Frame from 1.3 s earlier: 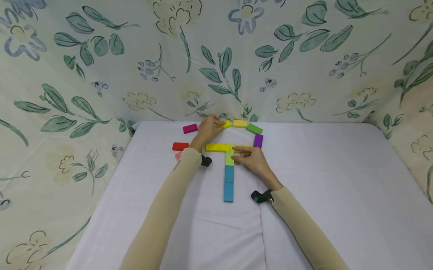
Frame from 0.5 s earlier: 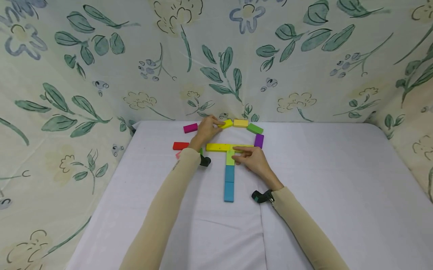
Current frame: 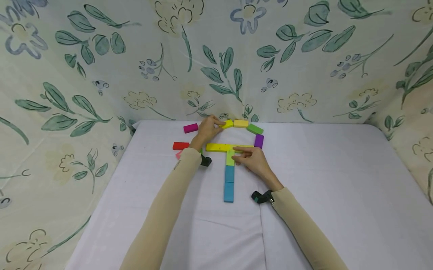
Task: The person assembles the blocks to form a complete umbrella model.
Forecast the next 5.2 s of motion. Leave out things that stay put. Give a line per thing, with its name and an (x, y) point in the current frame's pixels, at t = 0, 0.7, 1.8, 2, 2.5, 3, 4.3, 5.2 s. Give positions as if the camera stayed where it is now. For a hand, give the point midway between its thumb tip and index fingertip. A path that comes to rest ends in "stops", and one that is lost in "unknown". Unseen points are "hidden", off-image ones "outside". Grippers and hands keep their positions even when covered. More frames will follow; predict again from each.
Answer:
magenta block: (191, 127) hidden (192, 128) (193, 128) (202, 126) (210, 129) stops
left hand: (227, 126) (208, 121) (194, 129) (195, 128) (205, 126) (214, 129) (216, 130) (198, 129)

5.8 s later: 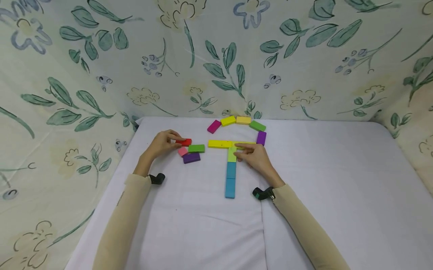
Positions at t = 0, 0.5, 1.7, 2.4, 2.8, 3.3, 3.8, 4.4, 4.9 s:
red block: (184, 142) (186, 139) (202, 135) (202, 134) (204, 133) (205, 134) stops
left hand: (186, 142) (189, 141) (205, 136) stops

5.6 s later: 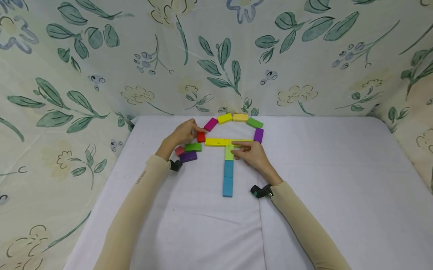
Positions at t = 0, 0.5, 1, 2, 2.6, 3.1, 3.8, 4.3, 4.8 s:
left hand: (204, 134) (211, 124) (214, 124) (214, 122) (214, 122) (225, 119) (227, 118) (218, 119) (215, 124)

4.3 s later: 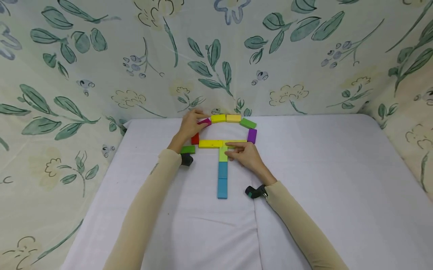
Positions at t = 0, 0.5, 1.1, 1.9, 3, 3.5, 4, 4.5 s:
left hand: (211, 120) (208, 126) (208, 124) (197, 137) (199, 135) (200, 136) (200, 137) (196, 137)

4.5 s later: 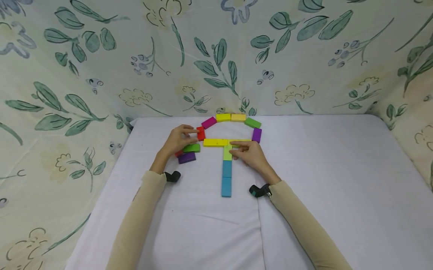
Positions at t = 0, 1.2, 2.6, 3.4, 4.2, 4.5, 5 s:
green block: (191, 148) (192, 148) (201, 181) (215, 201) (218, 201) stops
left hand: (201, 136) (192, 149) (199, 183) (214, 204) (218, 205) stops

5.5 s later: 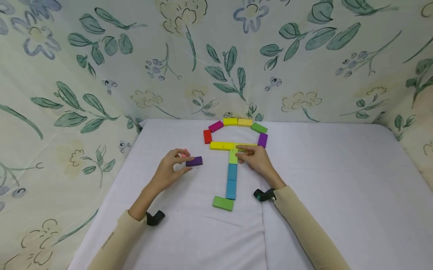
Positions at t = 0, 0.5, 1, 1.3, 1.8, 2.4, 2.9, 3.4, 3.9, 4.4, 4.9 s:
dark purple block: (194, 161) (194, 161) (194, 161) (194, 161) (194, 161) (198, 174) (202, 192) stops
left hand: (197, 167) (194, 162) (197, 162) (197, 163) (196, 162) (199, 178) (203, 195) (205, 196) (206, 198) (192, 161) (186, 153)

